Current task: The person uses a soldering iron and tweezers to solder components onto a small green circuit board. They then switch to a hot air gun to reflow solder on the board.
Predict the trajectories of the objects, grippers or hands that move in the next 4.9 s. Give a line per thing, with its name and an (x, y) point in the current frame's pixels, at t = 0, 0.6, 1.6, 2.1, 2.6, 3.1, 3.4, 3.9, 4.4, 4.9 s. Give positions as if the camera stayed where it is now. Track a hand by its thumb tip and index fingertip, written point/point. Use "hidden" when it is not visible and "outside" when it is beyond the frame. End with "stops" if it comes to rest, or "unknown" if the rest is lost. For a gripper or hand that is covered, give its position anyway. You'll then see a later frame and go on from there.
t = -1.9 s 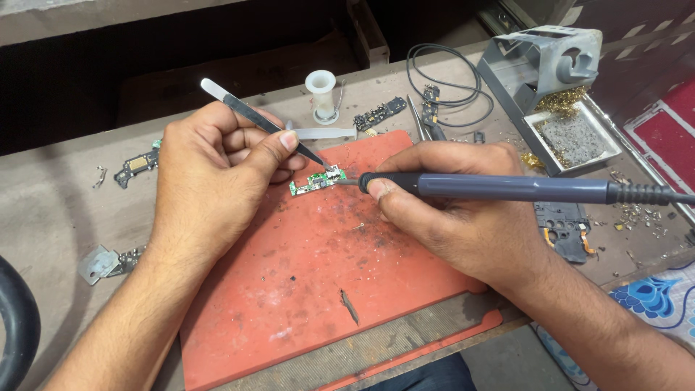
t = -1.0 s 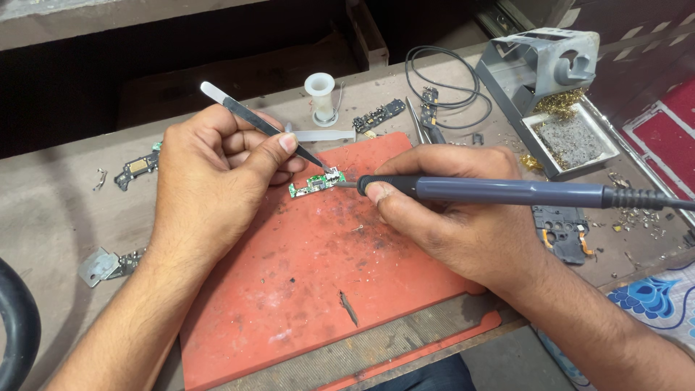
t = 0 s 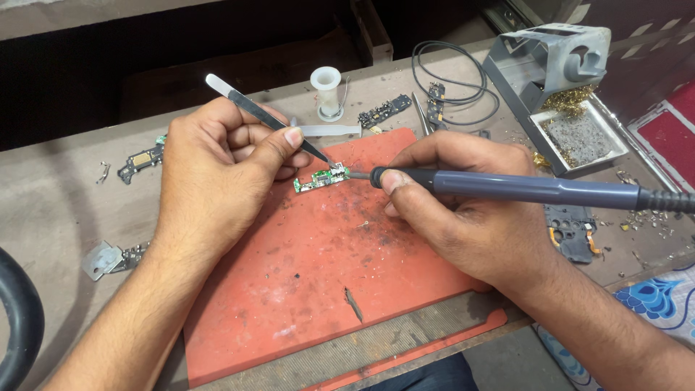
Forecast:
blue-grey soldering iron: (521, 188) (524, 189) (518, 191) (514, 192) (507, 193) (510, 194) (512, 191) (512, 194) (509, 189) (510, 188)
right hand: (393, 178)/(396, 180) (396, 176)/(396, 179) (391, 178)/(392, 178) (386, 184)/(387, 182) (384, 185)/(385, 180) (385, 186)/(385, 181) (383, 183)/(387, 176) (389, 183)/(386, 165) (383, 185)/(383, 175) (385, 184)/(386, 179)

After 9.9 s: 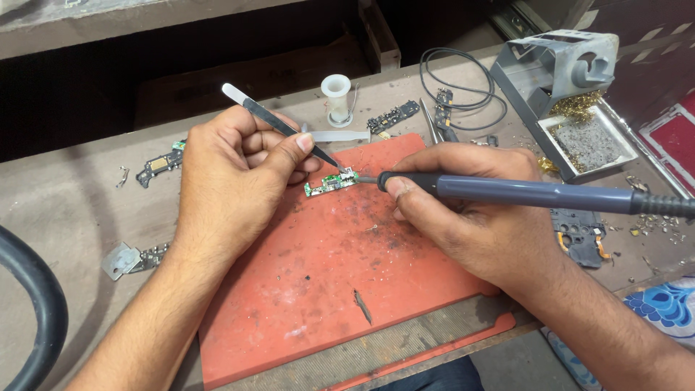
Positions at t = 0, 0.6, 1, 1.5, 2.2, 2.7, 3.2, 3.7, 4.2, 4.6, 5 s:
black tweezers with silver end: (281, 127) (281, 124) (283, 112) (267, 100) (423, 42) (555, 42) (562, 36) stops
blue-grey soldering iron: (521, 193) (533, 194) (551, 184) (570, 168) outside outside outside outside outside outside outside
left hand: (304, 137)/(302, 135) (304, 135)/(301, 132) (305, 128)/(301, 119) (292, 116)/(285, 103) (452, 69)/(449, 72) (561, 64)/(556, 44) (557, 54)/(560, 39) (563, 52)/(570, 27) (561, 55)/(566, 33) (563, 56)/(563, 37) (559, 55)/(560, 35)
right hand: (398, 186)/(398, 179) (404, 181)/(402, 175) (431, 160)/(420, 149) (443, 141)/(433, 123) (648, 119)/(640, 113) (609, 111)/(616, 95) (633, 103)/(630, 93) (618, 110)/(618, 103) (616, 108)/(622, 94) (612, 110)/(621, 94) (616, 99)/(623, 82)

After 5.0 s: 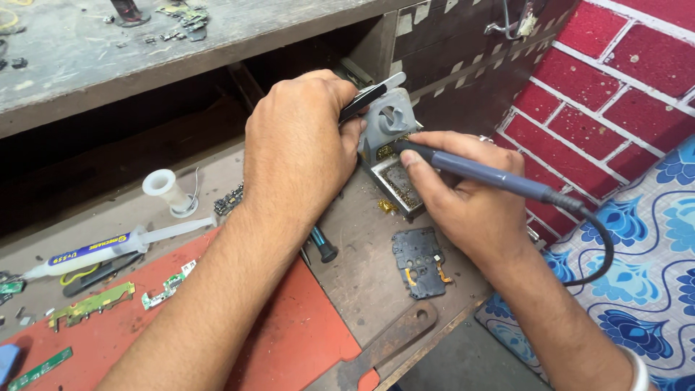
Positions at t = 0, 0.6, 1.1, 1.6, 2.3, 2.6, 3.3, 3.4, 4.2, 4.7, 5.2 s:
black tweezers with silver end: (351, 109) (347, 106) (336, 103) (340, 103) (339, 104) (339, 103) (318, 91) (260, 88) (155, 188) (104, 203) (105, 206)
blue-grey soldering iron: (476, 172) (482, 177) (479, 178) (474, 179) (483, 179) (486, 175) (551, 164) (535, 163) (360, 149) (354, 145) (352, 146)
white solder wire spool: (170, 193) (170, 193) (170, 193) (170, 193) (170, 193) (170, 193) (170, 193) (172, 193) (180, 191) (132, 202) (135, 205)
left hand: (357, 123)/(353, 108) (359, 116)/(359, 105) (359, 119)/(360, 107) (361, 119)/(361, 106) (360, 117)/(361, 107) (359, 117)/(360, 107) (341, 105)/(342, 90) (292, 94)/(293, 78) (194, 199)/(182, 169) (141, 200)/(135, 152) (145, 205)/(148, 167)
right hand: (408, 153)/(411, 137) (411, 167)/(413, 151) (414, 162)/(416, 152) (410, 166)/(414, 148) (413, 164)/(413, 153) (416, 161)/(416, 150) (482, 149)/(469, 148) (487, 149)/(468, 152) (291, 168)/(289, 160) (295, 158)/(295, 163) (294, 163)/(296, 169)

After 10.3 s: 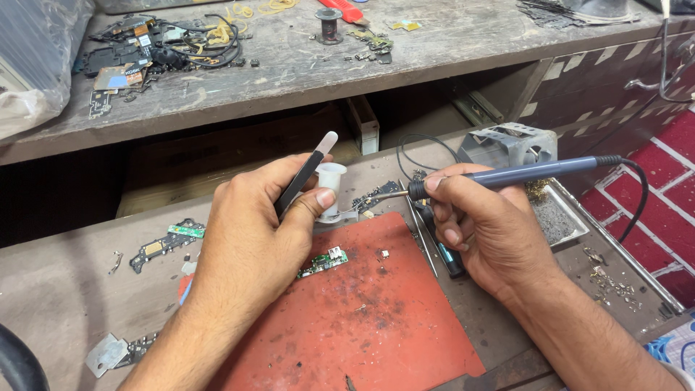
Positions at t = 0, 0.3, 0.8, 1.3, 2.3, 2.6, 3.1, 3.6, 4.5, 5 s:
black tweezers with silver end: (295, 186) (297, 186) (289, 178) (299, 187) (298, 187) (289, 172) (309, 167) (277, 180) (278, 195) (292, 195)
blue-grey soldering iron: (500, 176) (500, 176) (501, 176) (500, 177) (500, 178) (503, 178) (500, 180) (507, 189) (499, 274) (502, 272)
white solder wire spool: (330, 192) (332, 193) (325, 187) (334, 194) (333, 194) (323, 176) (331, 174) stops
left hand: (323, 193)/(327, 168) (324, 195)/(327, 167) (319, 189)/(321, 163) (328, 196)/(328, 165) (328, 195)/(328, 165) (324, 181)/(316, 159) (338, 183)/(316, 150) (285, 202)/(298, 186) (316, 229)/(310, 221) (326, 229)/(315, 229)
right hand: (439, 185)/(433, 188) (440, 184)/(434, 186) (438, 185)/(435, 186) (439, 185)/(435, 187) (439, 185)/(435, 187) (441, 184)/(436, 184) (435, 182)/(430, 182) (434, 189)/(417, 178) (382, 276)/(380, 262) (385, 270)/(383, 256)

